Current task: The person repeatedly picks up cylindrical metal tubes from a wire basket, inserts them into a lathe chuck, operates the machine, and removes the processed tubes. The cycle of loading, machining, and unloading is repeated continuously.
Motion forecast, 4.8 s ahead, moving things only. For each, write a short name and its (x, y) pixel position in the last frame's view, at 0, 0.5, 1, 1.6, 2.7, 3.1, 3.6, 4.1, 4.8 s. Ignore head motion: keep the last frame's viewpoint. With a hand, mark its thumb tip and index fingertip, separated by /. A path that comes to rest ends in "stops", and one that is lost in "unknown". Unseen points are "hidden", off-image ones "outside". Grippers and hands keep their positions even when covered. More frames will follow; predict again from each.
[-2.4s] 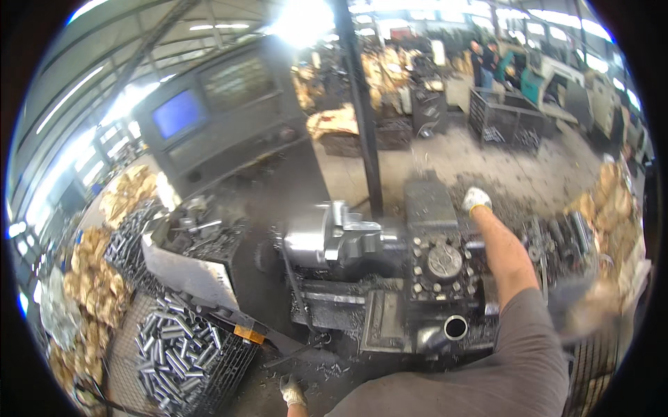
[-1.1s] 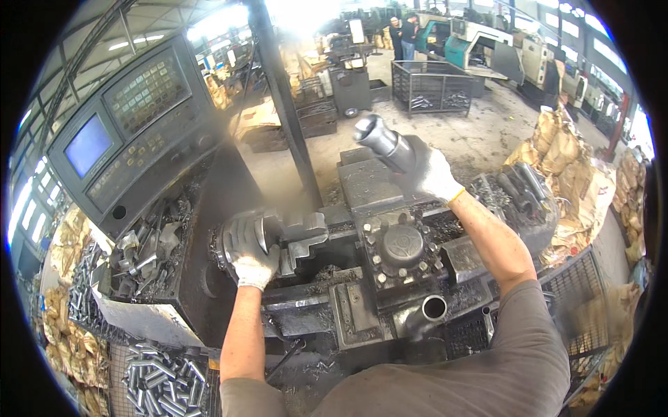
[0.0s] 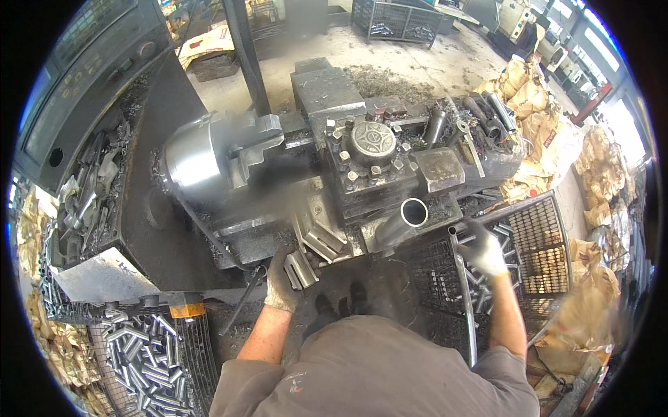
steel tube: (402, 223) (284, 274) (276, 191) (292, 135) (280, 128) (280, 128) hidden hidden hidden
metal half sleeve: (300, 270) (278, 279) (279, 204) hidden hidden hidden hidden hidden hidden
metal half sleeve: (325, 241) (327, 236) (286, 184) hidden hidden hidden hidden hidden hidden
left hand: (282, 244)/(302, 247) (268, 246)/(285, 249) (305, 207)/(310, 201) (208, 325)/(216, 318) (135, 125)/(111, 103) (174, 135)/(157, 126) outside (485, 415)/(490, 409) outside
right hand: (456, 254)/(469, 226) (330, 252)/(331, 231) (294, 221)/(287, 168) (305, 153)/(307, 135) (375, 234)/(366, 220) (355, 276)/(347, 263) (298, 382)/(291, 377) outside (177, 380)/(174, 375)

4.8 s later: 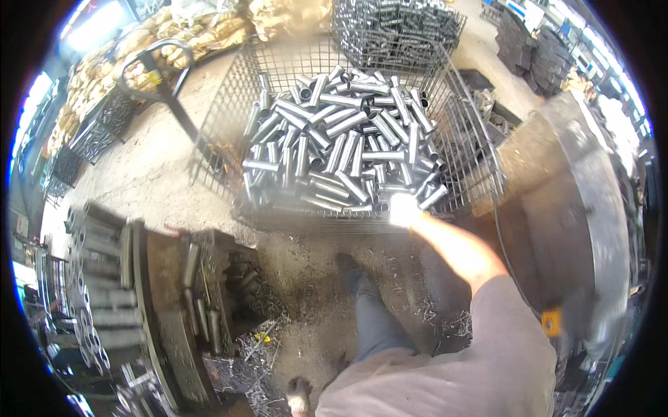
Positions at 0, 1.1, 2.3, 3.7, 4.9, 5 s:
steel tube: hidden (299, 259) hidden outside stops
steel tube: hidden (320, 275) outside stops
left hand: (303, 377)/(303, 374) (307, 341)/(288, 334) unknown
right hand: (388, 216)/(387, 205) (341, 277)/(345, 266) unknown

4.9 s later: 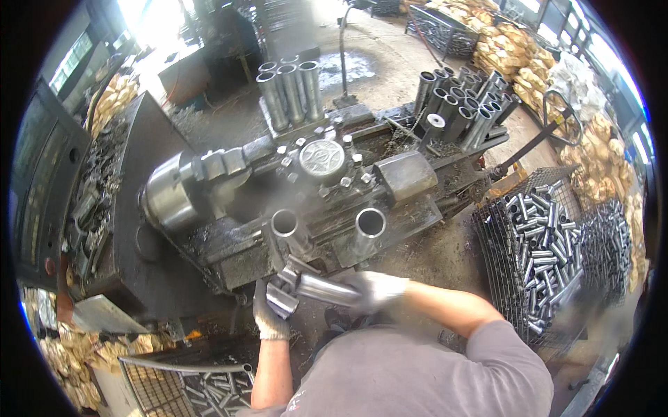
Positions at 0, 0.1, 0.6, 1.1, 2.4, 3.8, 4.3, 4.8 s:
steel tube: (289, 235) (289, 235) (265, 246) (243, 289) (256, 159) (255, 154) hidden hidden
steel tube: (326, 290) (386, 256) (389, 153) (389, 153) (389, 153) (405, 138) outside outside
metal half sleeve: (280, 300) (277, 295) (252, 258) (244, 296) hidden hidden hidden hidden
left hand: (260, 281)/(272, 275) (279, 277)/(263, 263) (255, 246)/(241, 235) (214, 276)/(241, 263) (188, 355)/(200, 353) (304, 354)/(300, 353) (375, 416)/(376, 414) (496, 375)/(490, 370)
right hand: (359, 311)/(345, 287) (394, 282)/(377, 256) (412, 181)/(421, 166) (286, 270)/(291, 259) (273, 169)/(271, 158) (403, 147)/(410, 125) outside outside

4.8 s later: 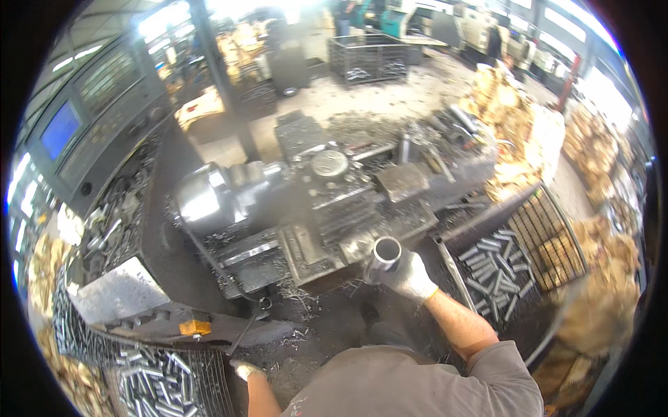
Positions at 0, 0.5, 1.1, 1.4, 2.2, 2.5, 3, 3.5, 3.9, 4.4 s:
steel tube: (269, 171) (269, 171) (269, 171) (269, 171) (291, 123) (306, 245) (405, 278) hidden hidden hidden
steel tube: (382, 261) (362, 223) (362, 223) (362, 223) (362, 223) (362, 223) (362, 223) (350, 238) (262, 282) (247, 169)
metal half sleeve: hidden hidden hidden hidden (293, 133) (296, 245) (297, 288) (298, 289) (264, 291) (255, 179)
metal half sleeve: hidden hidden hidden hidden (295, 119) (306, 238) (310, 258) (310, 258) (306, 251) (254, 163)
left hand: (232, 353)/(238, 353) (197, 347)/(203, 345) (240, 242)/(219, 231) (221, 194)/(203, 175) (232, 195)/(204, 181) (296, 233)/(292, 229) (275, 270)/(293, 269) (274, 266)/(301, 266) (247, 268)/(268, 265) (237, 253)/(245, 243)
right hand: (373, 274)/(382, 254) (387, 207)/(379, 199) (284, 172)/(276, 174) (299, 157)/(302, 152) (314, 145)/(314, 121) (303, 266)/(307, 252) (428, 299)/(429, 286) (350, 256)/(353, 241) (309, 261)/(312, 251) (278, 186)/(268, 158)

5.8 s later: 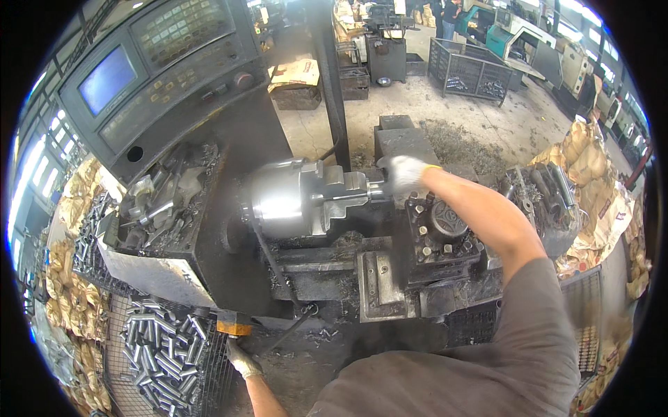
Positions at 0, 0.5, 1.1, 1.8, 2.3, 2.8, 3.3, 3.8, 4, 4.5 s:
left hand: (226, 339)/(230, 337) (223, 149)/(202, 121) (330, 354)/(322, 349) outside outside unknown
right hand: (387, 191)/(387, 180) (453, 297)/(453, 282) (375, 347)/(368, 337) outside unknown

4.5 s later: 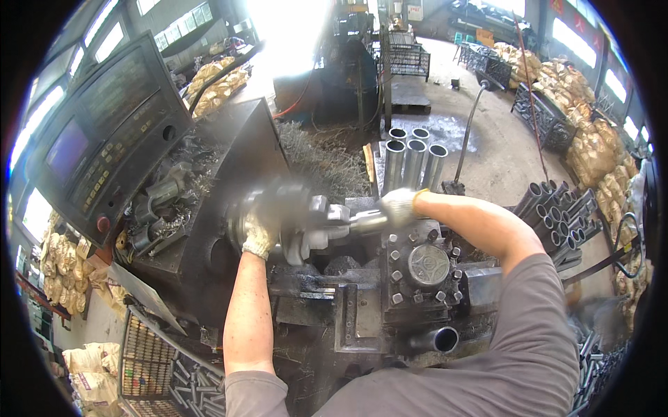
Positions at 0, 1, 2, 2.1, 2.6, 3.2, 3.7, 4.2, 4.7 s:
steel tube: (369, 220) (369, 358) (432, 337) stops
steel tube: (432, 341) (432, 341) (311, 361) (304, 357) (309, 342) (376, 208) (351, 222) (352, 217) (363, 226)
metal half sleeve: (367, 226) (329, 347) (317, 350) (312, 346) (308, 344) (371, 215) hidden hidden hidden
metal half sleeve: (366, 215) (355, 330) (355, 330) (355, 330) (321, 330) (369, 202) hidden hidden hidden
left hand: (288, 196)/(279, 177) (312, 327)/(328, 326) (278, 334)/(313, 327) (272, 331)/(306, 326) (292, 325)/(308, 313) (334, 294)/(333, 282) (242, 355)/(245, 353) (210, 349)/(220, 355) (153, 267)/(138, 253)
right hand: (390, 232)/(393, 220) (380, 382)/(375, 362) (431, 355)/(440, 336) (370, 361)/(373, 346) (322, 343)/(335, 334) (408, 219)/(393, 189) (364, 243)/(364, 223) (357, 237)/(360, 228) (500, 266)/(502, 247)

